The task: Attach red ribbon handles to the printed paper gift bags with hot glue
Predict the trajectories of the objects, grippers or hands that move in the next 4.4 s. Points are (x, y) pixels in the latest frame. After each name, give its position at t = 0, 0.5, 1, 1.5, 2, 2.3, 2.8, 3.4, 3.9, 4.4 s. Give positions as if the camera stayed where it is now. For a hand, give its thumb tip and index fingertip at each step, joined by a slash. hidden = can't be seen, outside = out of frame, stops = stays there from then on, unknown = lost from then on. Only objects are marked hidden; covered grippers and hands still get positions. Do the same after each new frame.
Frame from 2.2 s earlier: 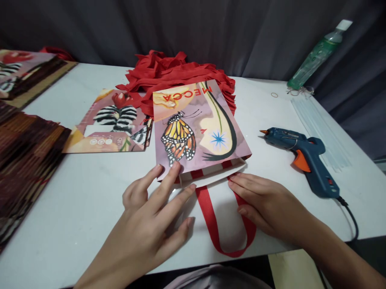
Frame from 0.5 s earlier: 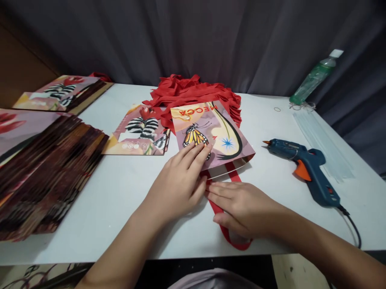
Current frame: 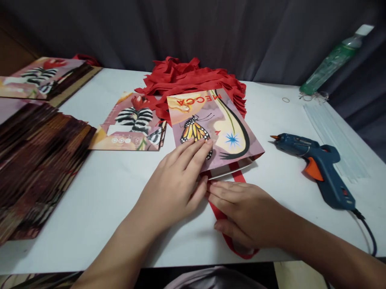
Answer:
butterfly-print paper gift bag with red handle: (211, 133) (213, 131) (213, 132) (214, 134) (214, 130) (216, 133) (222, 134) (216, 133) (213, 133) (220, 135)
left hand: (203, 176)/(213, 143) (198, 171)/(213, 145) (201, 169)/(217, 147) (224, 190)/(219, 176) (218, 184)/(214, 179) (219, 187)/(215, 177) (214, 185)/(209, 174) (215, 181)/(205, 175) (212, 181)/(200, 180) (215, 180)/(206, 177)
right hand: (212, 224)/(206, 195) (217, 219)/(207, 193) (229, 191)/(224, 169) (233, 181)/(225, 181) (224, 180)/(219, 168) (228, 178)/(223, 165) (234, 177)/(231, 171) (218, 178)/(219, 173) (218, 177)/(220, 175) (234, 178)/(231, 177)

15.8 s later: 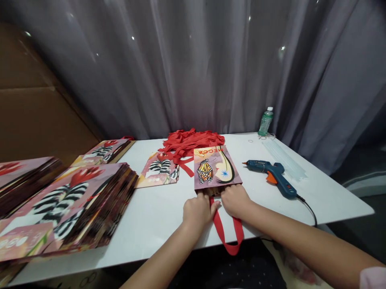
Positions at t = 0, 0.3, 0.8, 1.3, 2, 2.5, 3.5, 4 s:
butterfly-print paper gift bag with red handle: (216, 169) (217, 168) (204, 172) (207, 172) (209, 170) (209, 170) (217, 170) (218, 170)
blue hot glue gun: (275, 172) (275, 172) (272, 166) (277, 160) (280, 166) stops
left hand: (218, 200)/(205, 201) (220, 198)/(206, 201) (204, 199)/(197, 201) (207, 200)/(202, 198) (211, 198)/(206, 203) (217, 200)/(213, 198) (216, 202)/(208, 203) (218, 203)/(208, 201)
right hand: (221, 199)/(224, 197) (225, 197)/(227, 198) (280, 187)/(273, 176) (279, 180)/(276, 169) (219, 197)/(217, 195) (218, 196)/(216, 190) (228, 197)/(227, 197) (229, 196)/(226, 193)

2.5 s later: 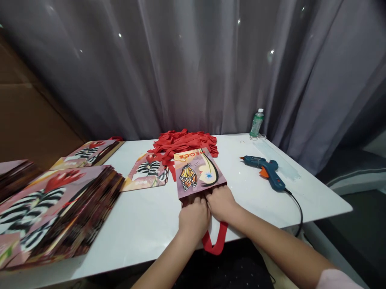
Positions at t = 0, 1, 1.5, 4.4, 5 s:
butterfly-print paper gift bag with red handle: (198, 173) (207, 173) (208, 173) (202, 174) (206, 174)
left hand: (205, 204)/(202, 202) (205, 206)/(197, 206) (206, 207)/(197, 205) (203, 212)/(208, 200) (208, 205)/(205, 197)
right hand: (207, 199)/(205, 193) (217, 200)/(217, 200) (218, 199)/(216, 196) (211, 204)/(205, 201) (218, 199)/(215, 198)

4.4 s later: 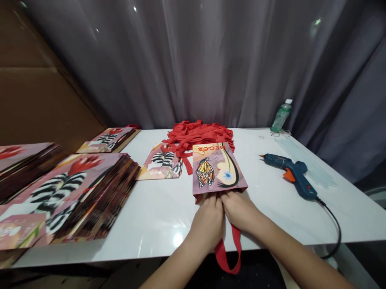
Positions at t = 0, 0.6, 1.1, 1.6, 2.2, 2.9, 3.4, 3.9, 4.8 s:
butterfly-print paper gift bag with red handle: (217, 169) (221, 168) (219, 169) (216, 169) (210, 168) (178, 170) (149, 173) (172, 144) (186, 152)
red ribbon strip: hidden hidden hidden hidden hidden (209, 149) (206, 133) (232, 207) (230, 222)
left hand: (218, 210)/(223, 197) (223, 203)/(220, 194) (224, 203)/(219, 199) (224, 209)/(214, 193) (210, 223)/(211, 206) unknown
right hand: (227, 201)/(219, 197) (234, 197)/(230, 195) (233, 200)/(228, 197) (236, 203)/(231, 205) (239, 176)/(229, 171) (216, 155)/(216, 149) (216, 127)/(213, 129) (215, 181)/(216, 179) (207, 175)/(207, 185)

